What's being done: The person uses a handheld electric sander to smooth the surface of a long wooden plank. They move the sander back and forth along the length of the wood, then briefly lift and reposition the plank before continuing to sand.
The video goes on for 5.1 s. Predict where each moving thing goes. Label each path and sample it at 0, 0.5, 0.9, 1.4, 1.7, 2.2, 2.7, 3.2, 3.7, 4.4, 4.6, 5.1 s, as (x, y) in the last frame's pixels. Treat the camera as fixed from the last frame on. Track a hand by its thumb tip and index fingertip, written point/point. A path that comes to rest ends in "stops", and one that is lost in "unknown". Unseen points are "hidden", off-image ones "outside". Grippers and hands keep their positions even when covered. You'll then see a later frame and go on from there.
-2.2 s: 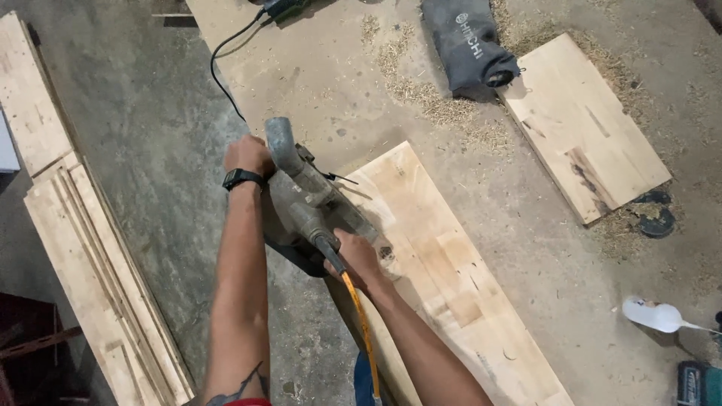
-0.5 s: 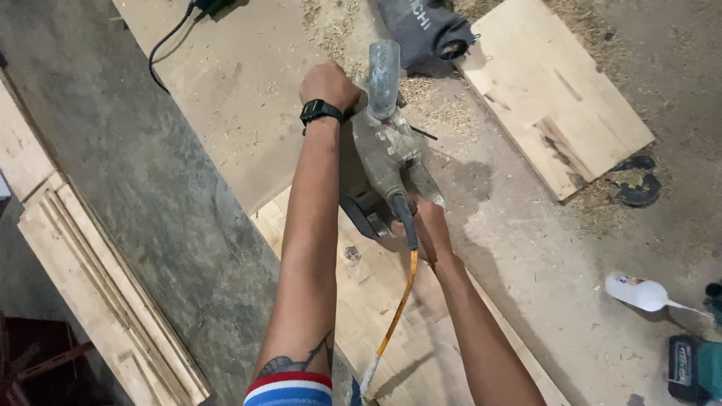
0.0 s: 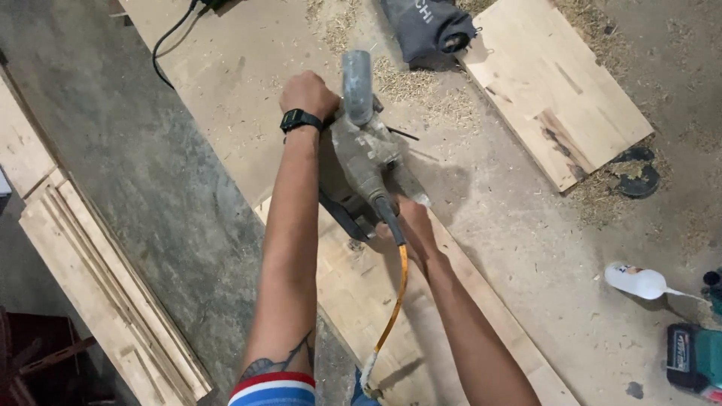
grey electric belt sander: (363, 160) (318, 192) (297, 216) (316, 259) (352, 302) (416, 338) (474, 307) (506, 338) outside outside outside outside
left hand: (322, 98)/(321, 102) (275, 130)/(280, 139) (251, 158)/(259, 167) (267, 197)/(268, 206) (306, 235)/(311, 247) (382, 259)/(380, 261) (437, 223)/(435, 221) (502, 254)/(480, 239) (440, 347)/(430, 315) (393, 383)/(378, 372) (421, 380)/(407, 369) (500, 356)/(487, 348)
right hand: (381, 229)/(385, 218) (350, 250)/(350, 234) (331, 264)/(331, 266) (353, 308)/(342, 294) (385, 353)/(376, 344) (448, 396)/outside (489, 375)/(495, 369) (512, 405)/(516, 395) outside outside outside outside

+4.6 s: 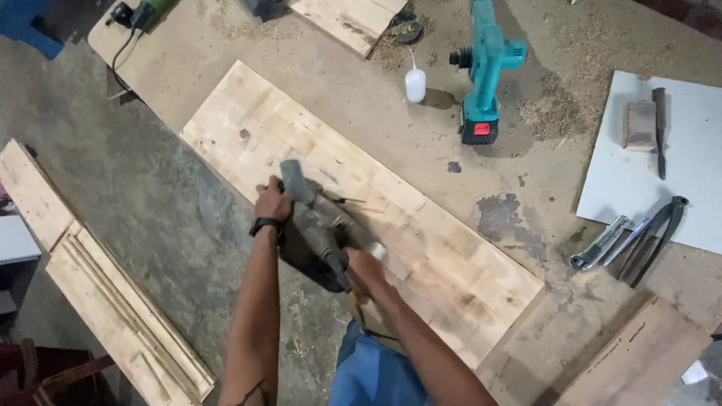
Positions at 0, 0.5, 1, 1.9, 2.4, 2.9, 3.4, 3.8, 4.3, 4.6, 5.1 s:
grey electric belt sander: (317, 232) (359, 202) (419, 203) (447, 257) (352, 251) (330, 264) (423, 270) (509, 277) (519, 307) (473, 330) (408, 364)
left hand: (290, 191)/(282, 189) (338, 156)/(328, 153) (390, 155)/(384, 137) (419, 198)/(412, 206) (320, 196)/(319, 206) (297, 214)/(299, 226) (387, 208)/(386, 214) (466, 214)/(462, 218) (471, 233)/(464, 239) (432, 268)/(431, 279) (367, 313)/(367, 316)
right hand: (345, 258)/(347, 265) (382, 229)/(383, 233) (461, 227)/(459, 236) (462, 321)/(471, 312) (385, 280)/(377, 280) (353, 300)/(354, 288) (460, 308)/(450, 302) (549, 323)/(543, 328) (576, 354)/(570, 358) (508, 378)/(510, 366) (450, 389)/(438, 380)

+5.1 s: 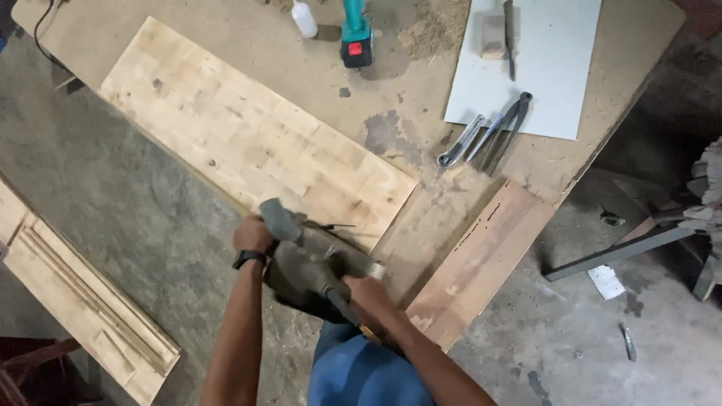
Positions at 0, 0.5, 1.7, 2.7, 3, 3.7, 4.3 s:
grey electric belt sander: (309, 268) (332, 242) (345, 207) (160, 141) (146, 118) (219, 176) (223, 175)
left hand: (266, 224)/(270, 230) (290, 201)/(296, 207) (329, 157)/(332, 166) (185, 132)/(190, 140) (169, 117)/(175, 125) (244, 153)/(247, 165) (239, 147)/(243, 157)
right hand: (348, 286)/(341, 283) (378, 263)/(376, 268) (396, 255)/(404, 251) (234, 182)/(238, 187) (220, 159)/(229, 173) (308, 231)/(318, 225) (304, 204)/(311, 222)

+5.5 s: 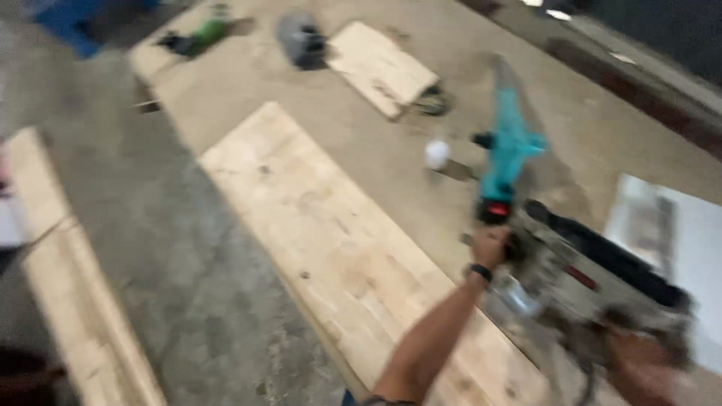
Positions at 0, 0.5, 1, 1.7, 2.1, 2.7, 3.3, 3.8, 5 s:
grey electric belt sander: (587, 288) (576, 295) (564, 305) stops
long pale wooden plank: (344, 259) (344, 259) (349, 255) (345, 246) (307, 253) (297, 245) (338, 271) (339, 269) (270, 280)
left hand: (507, 231)/(509, 237) (435, 262)/(442, 265) outside outside outside outside outside outside outside

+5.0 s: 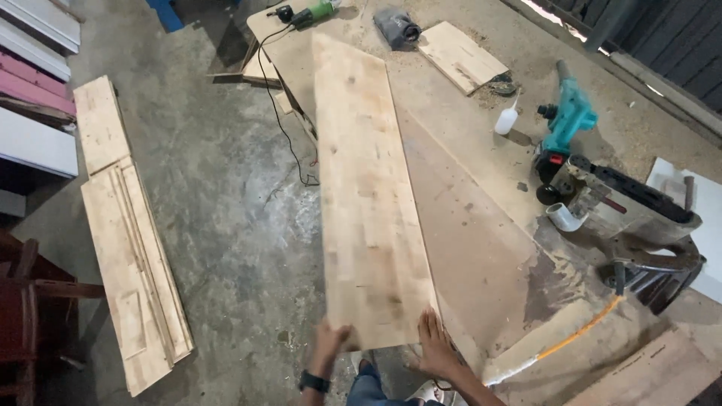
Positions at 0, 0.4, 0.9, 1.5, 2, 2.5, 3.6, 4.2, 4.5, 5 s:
long pale wooden plank: (367, 186) (435, 165) (422, 196) (388, 196) (410, 162) (421, 167) (420, 165) (429, 152) (421, 155) (341, 187)
left hand: (352, 326)/(351, 315) (424, 299)/(427, 290) (352, 320)/(357, 337) (346, 335)/(353, 347) (414, 307)/(407, 298) (451, 307)/(429, 287) (489, 303)/(474, 275) (492, 305)/(472, 275) (484, 313)/(463, 281) (344, 289)/(373, 281)
right hand: (403, 361)/(421, 311) (471, 327)/(482, 326) (445, 404)/(437, 386) (452, 360)/(452, 357) (501, 316)/(512, 318) (462, 302)/(480, 308) (538, 254)/(562, 251) (563, 243)/(592, 252) (552, 258)/(569, 256) (414, 300)/(416, 277)

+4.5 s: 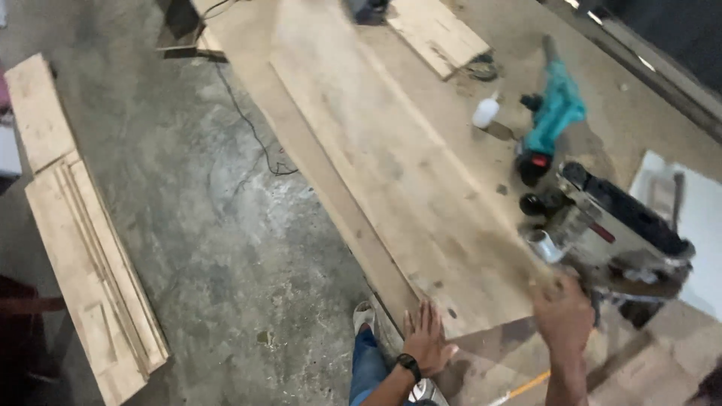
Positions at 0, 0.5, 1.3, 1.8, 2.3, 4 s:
grey electric belt sander: (609, 242) (609, 242) (609, 242) (609, 242) (609, 242) (596, 237)
long pale wooden plank: (389, 164) (300, 204) (307, 213) (321, 180) (398, 168) (407, 188)
left hand: (457, 347)/(436, 308) (300, 336)/(335, 318) (327, 343)/(326, 338) (428, 334)/(413, 329) (450, 355)/(434, 308) (498, 379)/(483, 366)
right hand: (531, 288)/(550, 285) (382, 334)/(384, 307) (372, 350)/(367, 322) (433, 316)/(423, 292) (538, 284)/(541, 284) (580, 297)/(587, 288)

